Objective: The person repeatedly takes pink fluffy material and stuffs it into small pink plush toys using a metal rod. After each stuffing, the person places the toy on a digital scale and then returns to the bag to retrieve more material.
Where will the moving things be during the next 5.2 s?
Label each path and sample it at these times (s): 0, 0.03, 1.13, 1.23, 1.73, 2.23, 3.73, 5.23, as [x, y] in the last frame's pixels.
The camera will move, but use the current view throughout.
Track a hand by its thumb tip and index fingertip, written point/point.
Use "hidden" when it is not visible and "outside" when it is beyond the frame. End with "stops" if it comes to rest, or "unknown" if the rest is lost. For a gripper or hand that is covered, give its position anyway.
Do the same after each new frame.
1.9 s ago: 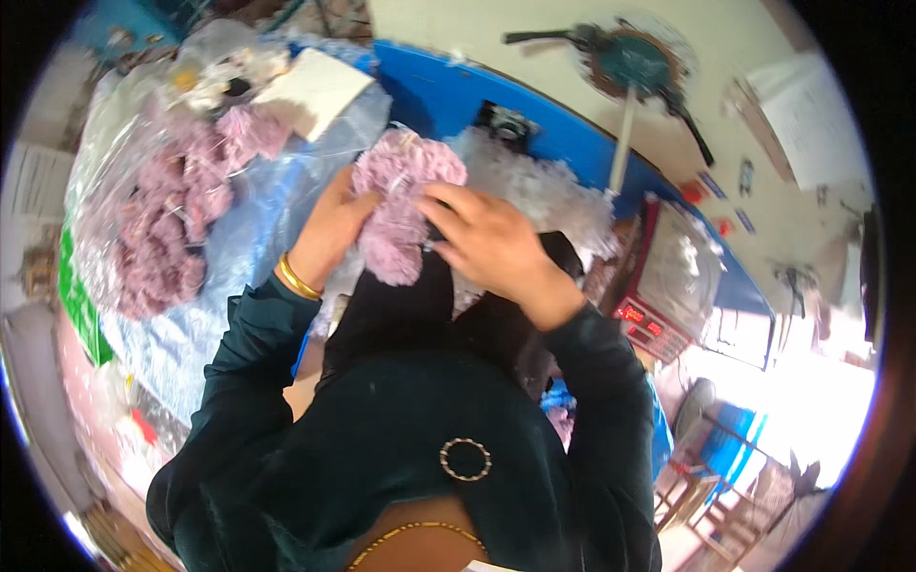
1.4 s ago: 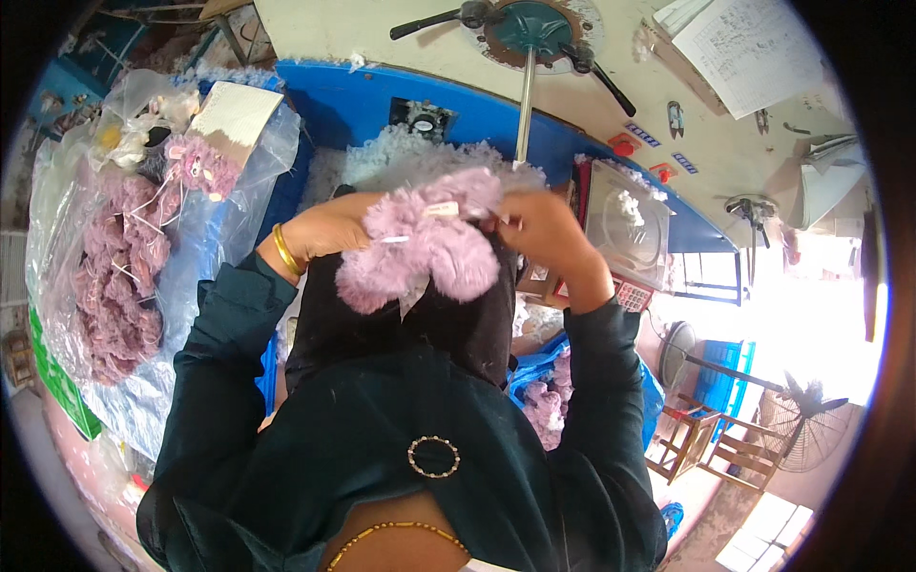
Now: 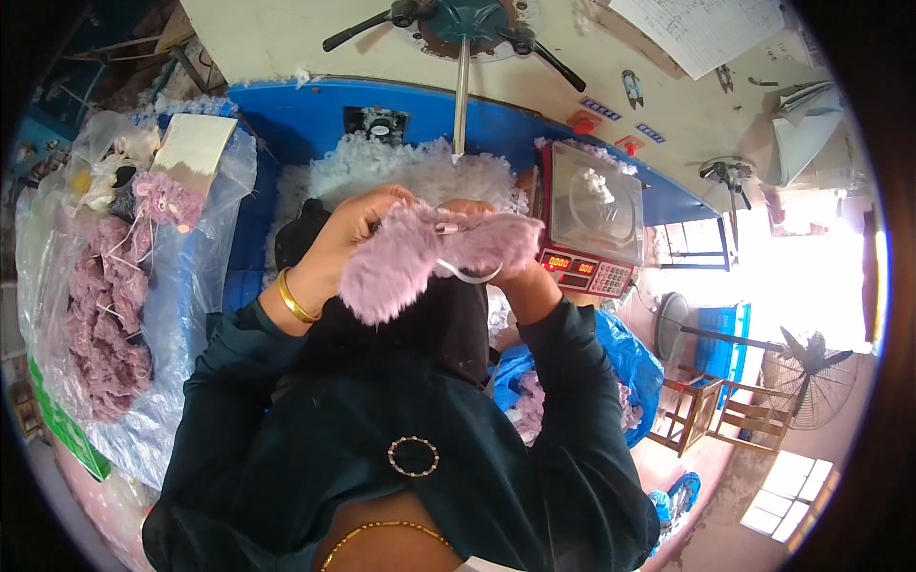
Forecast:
pink plush bunny toy: [426, 250] [428, 250] [449, 127] [449, 136] [460, 137] [451, 152] [427, 122] [427, 118]
left hand: [412, 236]/[424, 219] [412, 235]/[421, 219] [434, 102]/[444, 111] [433, 124]/[444, 125] [454, 155]/[447, 137] [434, 189]/[425, 153] [451, 148]/[445, 159] [455, 161]/[450, 164]
right hand: [445, 256]/[435, 233] [447, 254]/[436, 231] [471, 77]/[476, 61] [471, 92]/[477, 79] [472, 105]/[469, 95] [469, 101]/[477, 86] [440, 111]/[460, 114] [446, 69]/[464, 81]

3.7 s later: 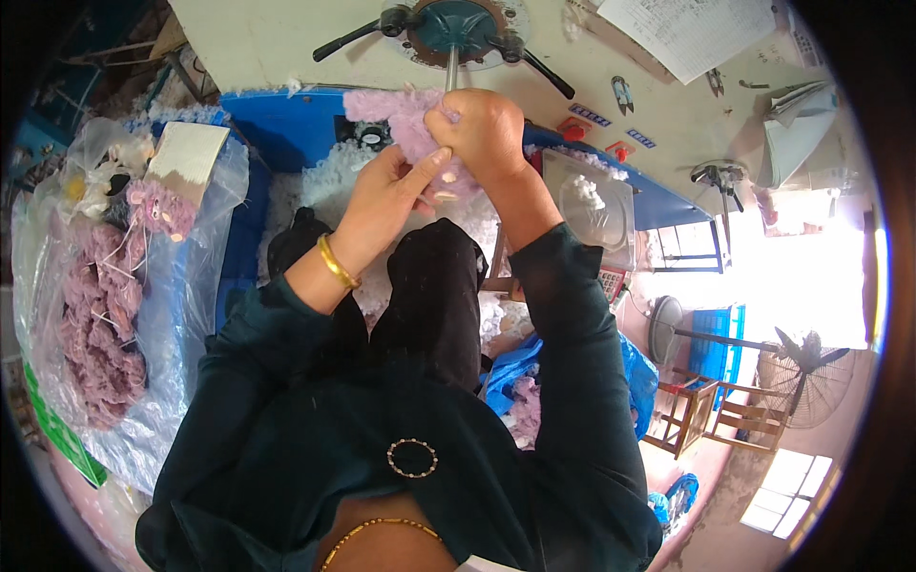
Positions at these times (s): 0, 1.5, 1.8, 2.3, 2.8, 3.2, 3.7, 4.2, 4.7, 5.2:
pink plush bunny toy: [415, 132] [415, 127] [413, 143] [425, 115] [436, 127] [429, 131] [429, 146] [428, 116] [447, 137] [445, 111]
left hand: [439, 158]/[434, 168] [443, 171]/[438, 173] [455, 182]/[433, 188] [444, 120]/[441, 129] [445, 186]/[438, 171] [438, 194]/[445, 164] [405, 144]/[428, 152] [439, 149]/[450, 139] [432, 158]/[435, 134] [460, 106]/[437, 117]
right hand: [428, 121]/[448, 123] [434, 78]/[453, 90] [434, 104]/[453, 119] [438, 80]/[452, 94] [448, 128]/[468, 147] [451, 131]/[462, 147] [454, 146]/[469, 164] [420, 160]/[451, 118] [421, 163]/[458, 130] [464, 53]/[463, 69]

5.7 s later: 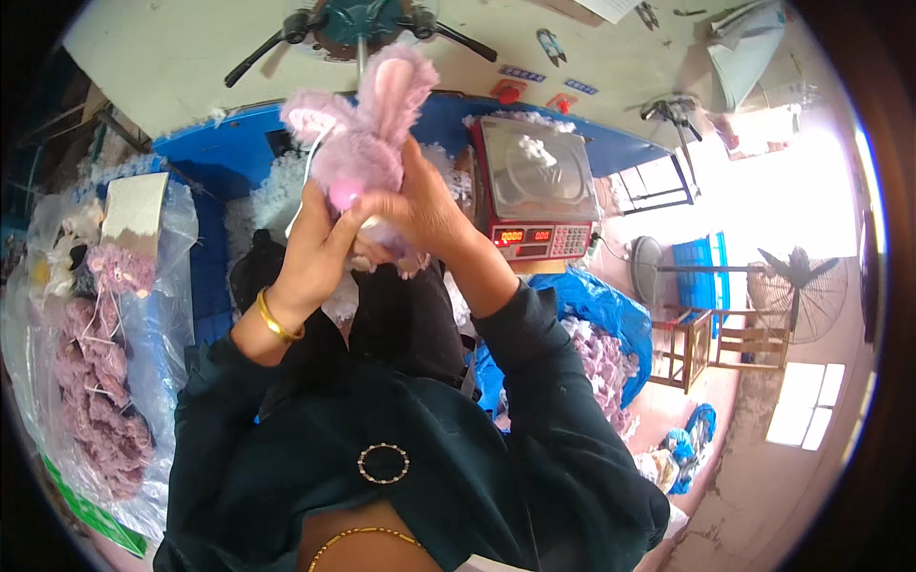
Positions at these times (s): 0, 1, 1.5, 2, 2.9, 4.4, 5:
pink plush bunny toy: [361, 160] [530, 169] [622, 271] hidden hidden hidden hidden
pink plush bunny toy: [122, 267] [122, 267] [112, 274] [134, 253] [299, 254] [362, 125] [390, 157]
left hand: [364, 206]/[351, 179] [274, 260]/[287, 260] [152, 278]/[121, 268] [149, 272]/[135, 254] [309, 270]/[313, 243] [347, 90]/[366, 89] [361, 179]/[352, 156]
right hand: [349, 192]/[369, 141] [517, 149]/[530, 152] [607, 267]/[614, 247] [356, 263]/[343, 249] [337, 275]/[322, 240] [373, 74]/[389, 66] [392, 159]/[389, 131]

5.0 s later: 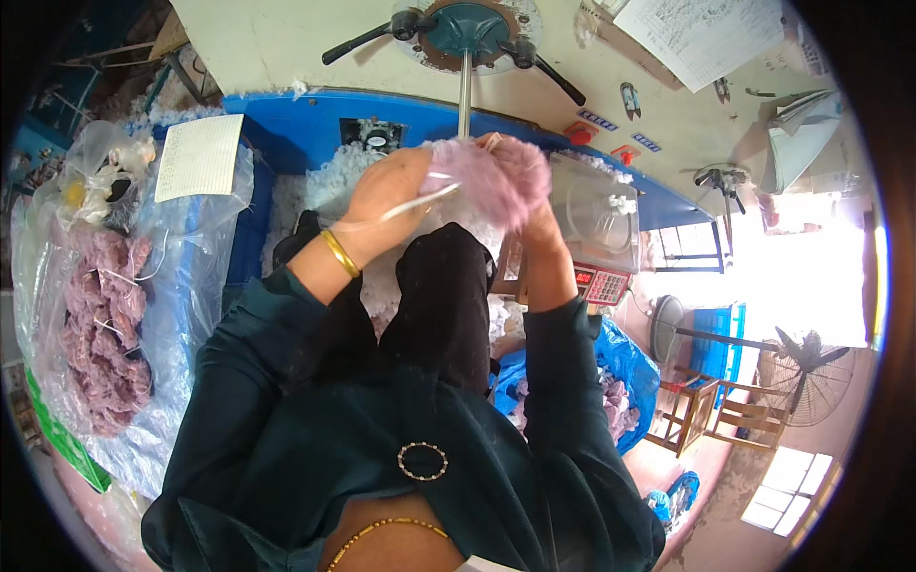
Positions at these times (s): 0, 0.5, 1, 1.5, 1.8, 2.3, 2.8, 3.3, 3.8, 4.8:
pink plush bunny toy: [475, 174] [464, 142] [450, 188] [431, 221] [446, 112] [441, 161] [439, 165] [446, 113] [455, 143] [460, 108]
left hand: [438, 188]/[434, 164] [464, 179]/[434, 141] [418, 172]/[433, 168] [423, 166]/[452, 176] [457, 159]/[446, 159] [425, 179]/[435, 169] [468, 208]/[462, 203] [459, 113]/[452, 126] [448, 181]/[453, 166] [458, 186]/[465, 168]
right hand: [469, 175]/[473, 148] [481, 68]/[496, 63] [496, 167]/[472, 167] [427, 266]/[462, 253] [451, 92]/[472, 99] [449, 140]/[469, 148] [447, 122]/[464, 136] [450, 75]/[464, 92] [460, 148]/[472, 164] [462, 136]/[477, 148]

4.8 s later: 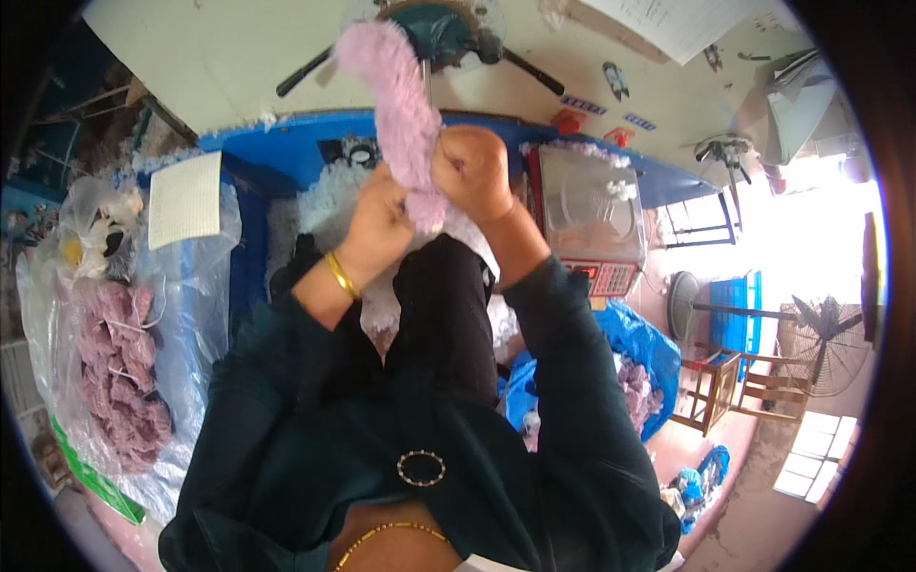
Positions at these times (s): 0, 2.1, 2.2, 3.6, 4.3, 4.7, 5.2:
pink plush bunny toy: [405, 132] [413, 160] [409, 163] [587, 210] [559, 198] [426, 229] [477, 107]
left hand: [437, 199]/[442, 180] [418, 181]/[405, 146] [408, 186]/[398, 151] [405, 276]/[421, 265] [398, 283]/[409, 281] [431, 280]/[440, 238] [481, 181]/[435, 140]
right hand: [434, 146]/[452, 157] [435, 129]/[442, 127] [422, 141]/[435, 134] [584, 197]/[594, 184] [540, 197]/[557, 184] [438, 270]/[453, 203] [461, 162]/[473, 134]

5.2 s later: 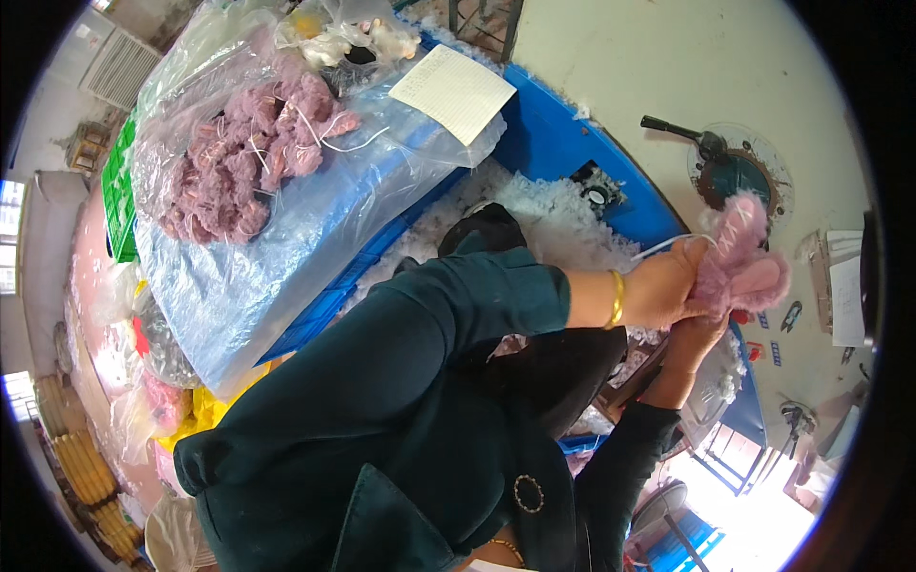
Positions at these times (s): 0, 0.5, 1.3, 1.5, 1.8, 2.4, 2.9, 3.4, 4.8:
pink plush bunny toy: [730, 269] [697, 293] hidden hidden hidden hidden hidden hidden hidden
pink plush bunny toy: [305, 123] [305, 123] [523, 186] [605, 249] [631, 323] [644, 334] [687, 273] [688, 258] [664, 304]
left hand: [701, 317]/[695, 264] [418, 142]/[416, 123] [516, 163]/[513, 147] [601, 253]/[608, 227] [623, 324]/[625, 297] [611, 344]/[629, 324] [660, 259]/[651, 264] [672, 240]/[674, 238] [647, 263]/[654, 268]
right hand: [689, 289]/[706, 277] [660, 308]/[707, 296] [584, 319]/[594, 284] [585, 298]/[567, 278] [621, 356]/[607, 293] [612, 372]/[629, 316] [673, 298]/[694, 286] [717, 227]/[727, 227] [673, 318]/[651, 301]

